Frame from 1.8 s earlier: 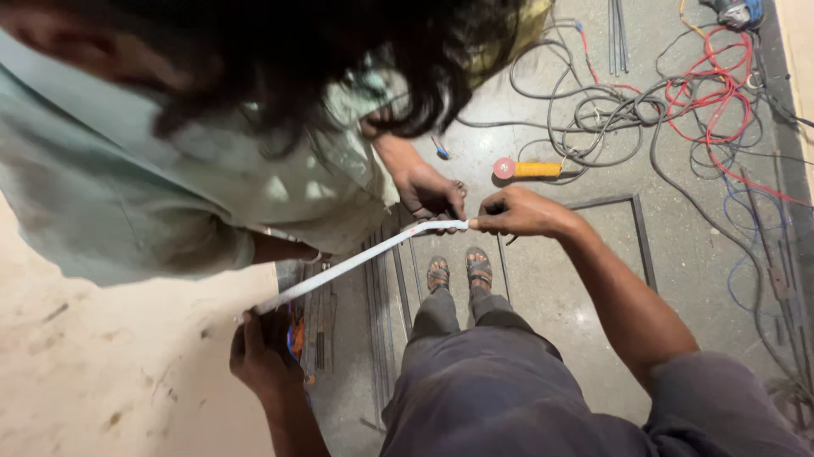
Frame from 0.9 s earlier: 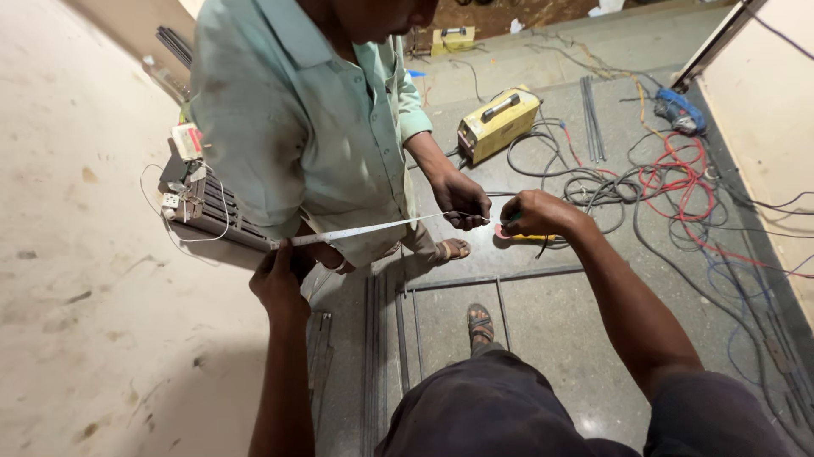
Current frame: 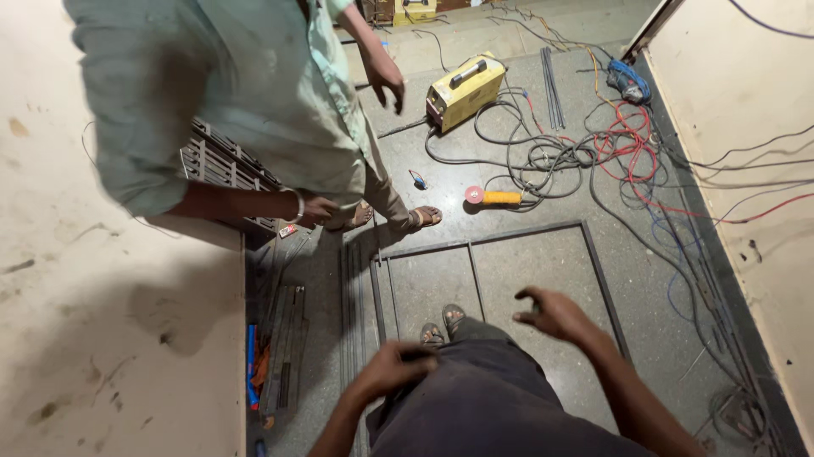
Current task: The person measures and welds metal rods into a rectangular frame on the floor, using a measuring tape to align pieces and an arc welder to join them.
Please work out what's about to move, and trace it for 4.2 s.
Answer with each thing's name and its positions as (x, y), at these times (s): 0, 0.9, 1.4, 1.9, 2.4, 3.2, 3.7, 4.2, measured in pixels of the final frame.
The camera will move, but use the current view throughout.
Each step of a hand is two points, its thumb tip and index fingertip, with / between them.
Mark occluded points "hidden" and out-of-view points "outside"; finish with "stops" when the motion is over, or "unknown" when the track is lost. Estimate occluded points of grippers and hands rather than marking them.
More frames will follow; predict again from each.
tape measure: (537, 308) (544, 315) (533, 332) hidden hidden outside hidden hidden
left hand: (431, 358)/(433, 347) (455, 353)/(448, 363) (443, 365)/(435, 367) (490, 370)/(473, 371) (565, 331)/(557, 342) outside outside outside
right hand: (515, 320)/(519, 301) (528, 327)/(535, 312) (516, 336)/(522, 324) (550, 326)/(549, 321) (585, 270)/(573, 267) outside outside (618, 396)/(611, 388)

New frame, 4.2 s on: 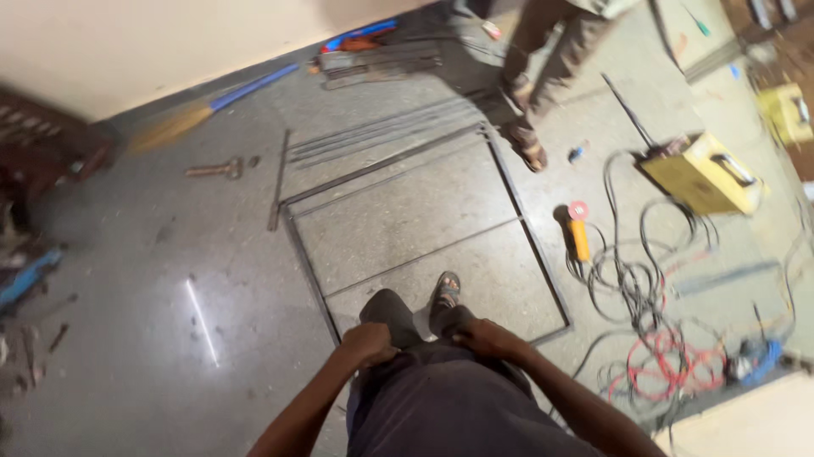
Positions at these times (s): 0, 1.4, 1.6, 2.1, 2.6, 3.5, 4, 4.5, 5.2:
left hand: (397, 354)/(382, 352) outside outside outside (77, 415)/(100, 396) (82, 448)/(93, 455) outside outside (79, 415)/(92, 408)
right hand: (452, 332)/(454, 330) outside outside outside (145, 430)/(153, 422) outside/(161, 445) outside/(156, 449) outside outside

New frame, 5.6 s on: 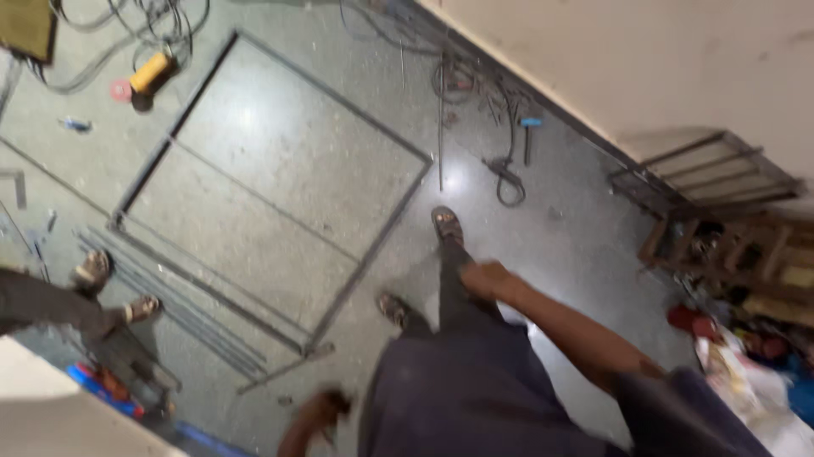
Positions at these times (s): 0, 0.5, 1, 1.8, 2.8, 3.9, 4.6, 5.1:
tape measure: (336, 404) hidden hidden hidden (220, 164) (230, 158) (216, 153) (207, 102)
black welding electrode holder: (501, 171) (501, 171) (491, 176) (305, 51) (153, 118) (154, 105) stops
left hand: (361, 404)/(351, 400) (415, 266)/(406, 274) (420, 265)/(413, 272) (301, 244)/(306, 256) (215, 156)/(224, 160) (218, 154)/(229, 154) (205, 158)/(227, 167) (183, 198)/(198, 197)
right hand: (455, 288)/(462, 282) (514, 199)/(525, 187) (491, 188)/(497, 188) (307, 59)/(316, 43) (164, 113)/(155, 107) (165, 109)/(162, 96) (218, 151)/(208, 153) (211, 105)/(206, 108)

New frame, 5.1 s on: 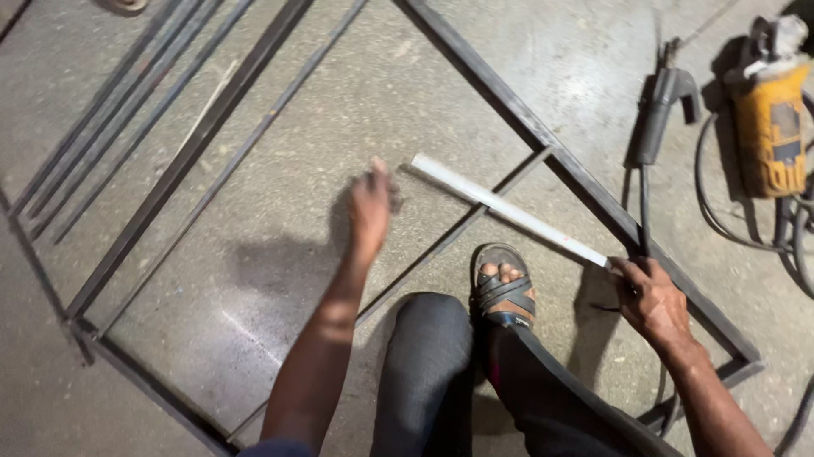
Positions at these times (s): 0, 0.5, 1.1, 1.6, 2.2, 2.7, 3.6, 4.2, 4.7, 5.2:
tape measure: (627, 274) (663, 277) (650, 263) (689, 285) (628, 288) (647, 308) (558, 204) (567, 222) (556, 217) (558, 219)
left hand: (395, 177)/(400, 193) (430, 261)/(426, 250) stops
right hand: (616, 282)/(613, 260) (653, 265)/(664, 263) (635, 254)/(646, 247) (676, 272)/(685, 272) (616, 279)/(626, 272) (630, 294)/(642, 291) (552, 207)/(548, 194) (554, 220)/(563, 211) (545, 214)/(553, 208) (546, 218)/(555, 211)

